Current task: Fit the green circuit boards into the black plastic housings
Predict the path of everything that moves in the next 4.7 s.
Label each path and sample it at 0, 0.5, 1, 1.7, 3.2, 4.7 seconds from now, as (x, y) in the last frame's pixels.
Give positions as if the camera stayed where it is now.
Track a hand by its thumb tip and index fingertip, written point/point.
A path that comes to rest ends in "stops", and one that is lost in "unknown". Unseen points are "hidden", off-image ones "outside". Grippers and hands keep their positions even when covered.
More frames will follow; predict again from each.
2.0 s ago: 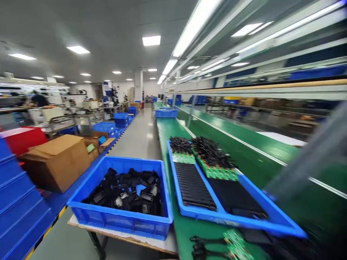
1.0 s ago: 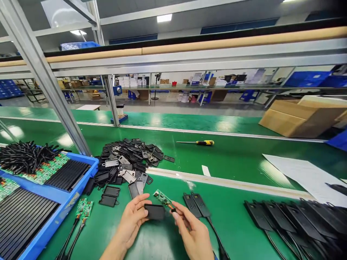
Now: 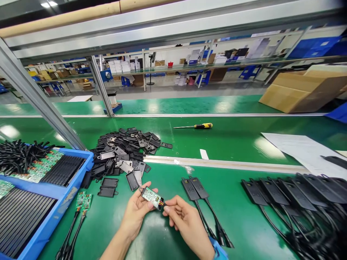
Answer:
green circuit board with black cable: (152, 197) (151, 202) (148, 202) (148, 203) (154, 215) (156, 221)
black plastic housing: (151, 198) (150, 201) (148, 201) (148, 202) (152, 214) (154, 220)
left hand: (154, 201)/(150, 183) (150, 194)/(152, 191) (148, 194)/(147, 190) (148, 198)/(147, 194) (159, 216)/(161, 221) (160, 229)/(159, 229)
right hand: (164, 206)/(166, 209) (159, 211)/(162, 217) (156, 212)/(161, 219) (155, 210)/(160, 221) (159, 211)/(156, 211) (159, 215)/(158, 219)

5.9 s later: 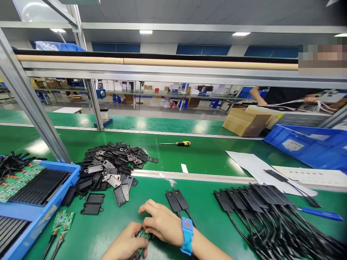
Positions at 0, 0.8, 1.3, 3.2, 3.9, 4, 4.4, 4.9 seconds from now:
green circuit board with black cable: (144, 235) (135, 211) (131, 207) hidden hidden hidden hidden hidden
black plastic housing: (143, 235) (135, 211) (132, 207) (169, 204) stops
black plastic housing cover: hidden hidden (134, 181) (169, 204) stops
green circuit board with black cable: (67, 221) (67, 221) (67, 221) (64, 228) (140, 209) (141, 207) (143, 204) (143, 198)
black plastic housing: (119, 195) (119, 195) (119, 195) (119, 195) (119, 202) (125, 203) (135, 203) (133, 204)
left hand: (146, 246)/(150, 238) (144, 220)/(141, 206) (141, 212)/(137, 203) (51, 255)/(56, 247) (118, 208)/(117, 194) (124, 210)/(125, 199) (129, 195)/(140, 204) (134, 201)/(133, 196)
right hand: (145, 232)/(146, 231) (154, 177)/(153, 180) (138, 176)/(139, 178) (154, 226)/(147, 213) (152, 215)/(148, 218) (152, 215)/(148, 218) (152, 211)/(149, 212) (157, 206)/(153, 206)

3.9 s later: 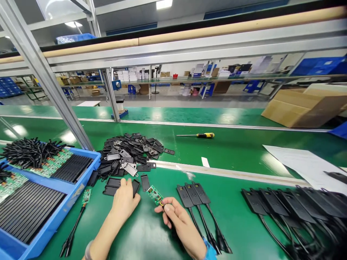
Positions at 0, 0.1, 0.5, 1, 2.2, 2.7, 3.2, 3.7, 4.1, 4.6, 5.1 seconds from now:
green circuit board with black cable: (155, 195) (155, 193) (159, 190) (161, 185) (153, 199) (152, 199) (152, 200) (153, 201) (155, 205) (158, 211) (153, 203)
black plastic housing: (135, 187) (141, 188) (153, 184) (156, 188) (155, 192) (153, 193) (154, 193) (154, 194) (158, 201) (160, 208) (155, 202)
left hand: (134, 192)/(132, 179) (139, 194)/(140, 185) (144, 182)/(155, 191) (148, 187)/(148, 183) (153, 192)/(155, 190) (153, 192)/(152, 189) (153, 194)/(152, 190) (154, 195)/(152, 192) (162, 202)/(162, 199) (164, 214)/(166, 214) (159, 201)/(159, 197)
right hand: (166, 202)/(162, 204) (166, 202)/(162, 204) (166, 199)/(164, 199) (172, 195)/(167, 194) (158, 207)/(164, 211) (156, 210)/(160, 220) (156, 209)/(156, 222) (157, 208)/(160, 220) (164, 206)/(160, 208) (163, 207)/(161, 208) (181, 179)/(180, 182)

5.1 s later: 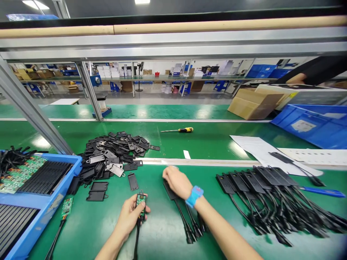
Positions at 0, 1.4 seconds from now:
green circuit board with black cable: (141, 204) (147, 201)
left hand: (147, 200)/(147, 196) (158, 224)/(155, 204)
right hand: (167, 176)/(165, 178) (159, 196)/(156, 190)

